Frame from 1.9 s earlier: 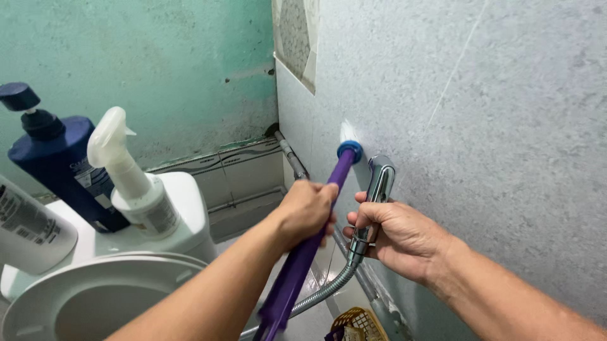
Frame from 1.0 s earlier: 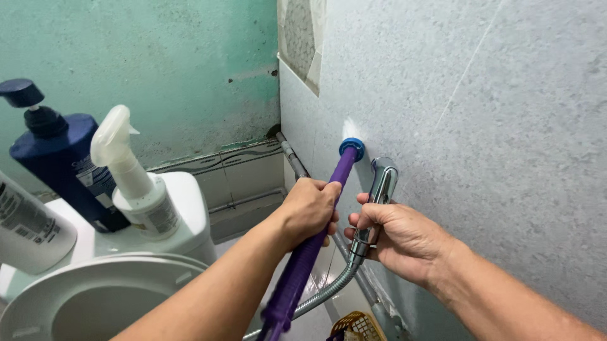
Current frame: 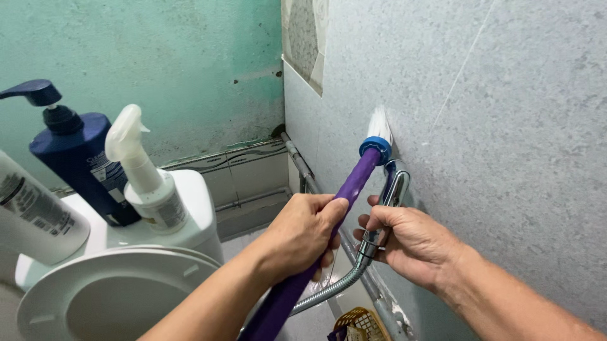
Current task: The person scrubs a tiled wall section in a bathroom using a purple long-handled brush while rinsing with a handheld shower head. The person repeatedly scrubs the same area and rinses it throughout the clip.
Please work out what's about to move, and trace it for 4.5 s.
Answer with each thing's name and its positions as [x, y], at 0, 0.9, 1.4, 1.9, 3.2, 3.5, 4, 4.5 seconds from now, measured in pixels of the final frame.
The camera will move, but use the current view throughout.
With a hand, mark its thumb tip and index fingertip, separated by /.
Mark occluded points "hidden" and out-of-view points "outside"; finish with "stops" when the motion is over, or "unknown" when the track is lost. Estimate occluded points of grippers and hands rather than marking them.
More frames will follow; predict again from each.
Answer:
purple long-handled brush: [322, 237] [324, 260] [331, 280] [326, 243] [319, 221] [312, 226] [314, 222] [330, 223]
chrome handheld sprayer with hose: [383, 212] [384, 224] [386, 221] [384, 222] [374, 198] [376, 201] [372, 202] [374, 205]
left hand: [344, 200]/[351, 222] [344, 219]/[349, 237] [346, 245]/[347, 267] [343, 209]/[346, 229] [330, 203]/[334, 215] [324, 218]/[328, 207] [325, 209]/[332, 205] [334, 203]/[340, 216]
right hand: [367, 220]/[367, 204] [366, 231]/[367, 214] [368, 229]/[368, 214] [368, 232]/[369, 212] [357, 207]/[362, 189] stops

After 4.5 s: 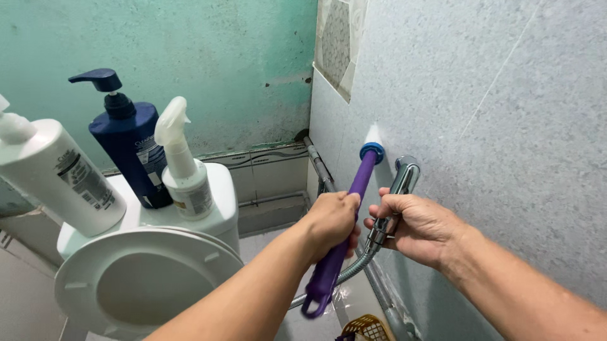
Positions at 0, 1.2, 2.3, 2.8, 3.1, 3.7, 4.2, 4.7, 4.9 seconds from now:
chrome handheld sprayer with hose: [393, 205] [395, 195] [396, 196] [394, 198] [394, 198] [401, 195] [399, 195] stops
left hand: [353, 199]/[358, 213] [360, 195]/[366, 209] [364, 191]/[370, 209] [359, 184]/[364, 202] [356, 195]/[360, 211] [356, 202]/[368, 215] [356, 202]/[369, 213] [357, 193]/[364, 212] [355, 192]/[361, 208]

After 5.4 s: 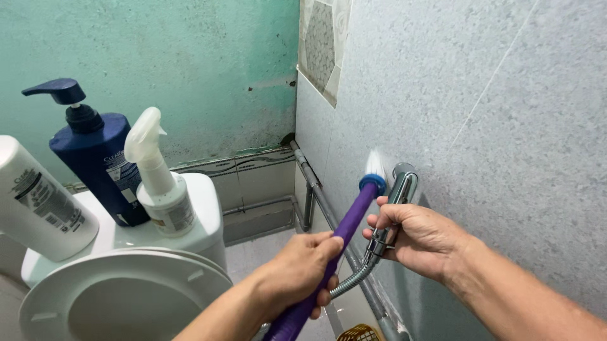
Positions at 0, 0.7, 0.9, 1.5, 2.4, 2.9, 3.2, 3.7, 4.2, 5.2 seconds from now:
purple long-handled brush: [332, 252] [334, 266] [336, 260] [329, 281] [329, 261] [318, 254] [320, 249] [322, 224] [324, 221] [328, 231]
chrome handheld sprayer with hose: [392, 212] [387, 223] [385, 224] [391, 231] [392, 227] [391, 216] [393, 214] [392, 213] [389, 202] [385, 206]
left hand: [338, 238]/[350, 245] [340, 247]/[345, 265] [342, 244]/[345, 265] [339, 267]/[342, 286] [337, 238]/[341, 255] [326, 246]/[341, 252] [326, 245]/[340, 239] [337, 205]/[347, 217] [339, 202]/[348, 215] [338, 213]/[351, 221]
right hand: [375, 221]/[376, 202] [367, 230]/[370, 213] [369, 232]/[371, 215] [374, 239]/[375, 223] [373, 231]/[379, 218] [371, 223]/[375, 207] [373, 222]/[376, 204] [373, 220]/[376, 202] [370, 210]/[374, 192] [367, 213]/[371, 196]

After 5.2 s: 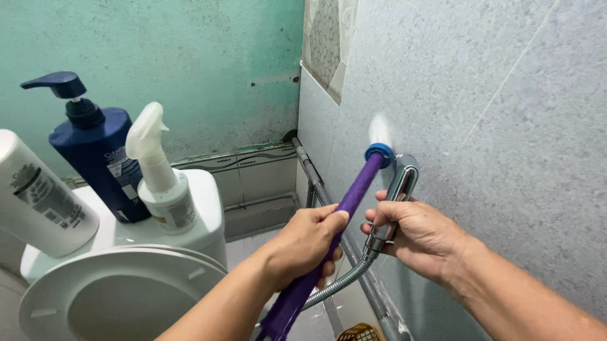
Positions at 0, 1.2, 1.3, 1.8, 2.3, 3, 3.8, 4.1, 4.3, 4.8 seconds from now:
purple long-handled brush: [332, 232] [339, 275] [341, 275] [336, 274] [340, 287] [353, 307] [346, 272] [343, 265] [347, 259] [352, 238]
chrome handheld sprayer with hose: [391, 207] [389, 207] [388, 210] [390, 229] [394, 244] [404, 265] [414, 237] [410, 232] [412, 229] [416, 220]
left hand: [343, 214]/[355, 222] [346, 261]/[354, 275] [346, 265]/[354, 278] [342, 258]/[349, 274] [344, 281]/[356, 294] [356, 303]/[365, 316] [358, 256]/[373, 256] [350, 251]/[364, 248] [363, 240]/[378, 240] [356, 231]/[372, 223]
right hand: [372, 214]/[376, 196] [369, 214]/[373, 200] [369, 214]/[372, 202] [371, 237]/[373, 222] [375, 254]/[377, 237] [386, 274]/[386, 256] [390, 254]/[394, 222] [387, 249]/[391, 220] [389, 249]/[390, 218] [391, 241]/[392, 210]

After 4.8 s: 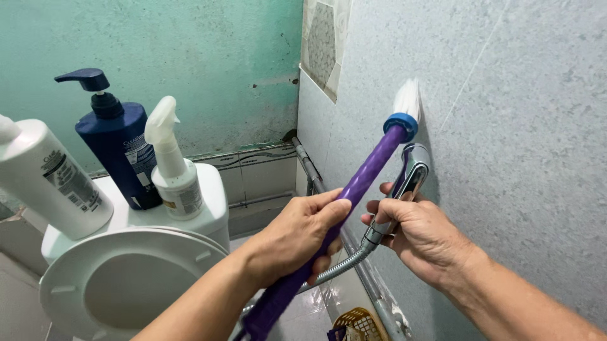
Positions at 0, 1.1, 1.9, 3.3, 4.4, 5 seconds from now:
purple long-handled brush: [341, 208] [330, 215] [335, 228] [331, 221] [338, 215] [329, 204]
chrome handheld sprayer with hose: [399, 196] [388, 182] [383, 182] [384, 187] [391, 185] [384, 185]
left hand: [344, 199]/[359, 197] [339, 198]/[353, 201] [337, 211]/[351, 214] [342, 201]/[351, 213] [340, 204]/[356, 208] [340, 184]/[352, 200]
right hand: [376, 213]/[379, 189] [364, 191]/[371, 174] [361, 190]/[367, 176] [365, 196]/[372, 183] [372, 196]/[375, 180] [365, 193]/[370, 180]

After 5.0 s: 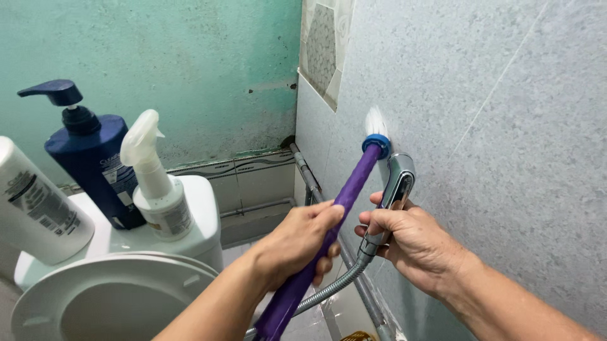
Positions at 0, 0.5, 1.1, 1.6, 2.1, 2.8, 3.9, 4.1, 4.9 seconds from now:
purple long-handled brush: [328, 230] [333, 235] [334, 252] [336, 253] [334, 275] [324, 230] [335, 259] [335, 262] [335, 269]
chrome handheld sprayer with hose: [389, 207] [389, 203] [391, 209] [387, 214] [391, 207] [390, 205] [386, 211] [390, 216] [390, 224]
left hand: [340, 210]/[354, 225] [337, 222]/[353, 229] [344, 236]/[353, 248] [342, 236]/[351, 247] [334, 272]/[351, 285] [338, 208]/[353, 225] [343, 243]/[356, 258] [342, 250]/[351, 264] [340, 253]/[345, 269]
right hand: [368, 217]/[373, 199] [366, 215]/[371, 196] [369, 222]/[375, 202] [367, 227]/[371, 209] [373, 226]/[371, 205] [370, 219]/[373, 198] [366, 223]/[371, 206] [369, 228]/[372, 208] [372, 236]/[374, 217]

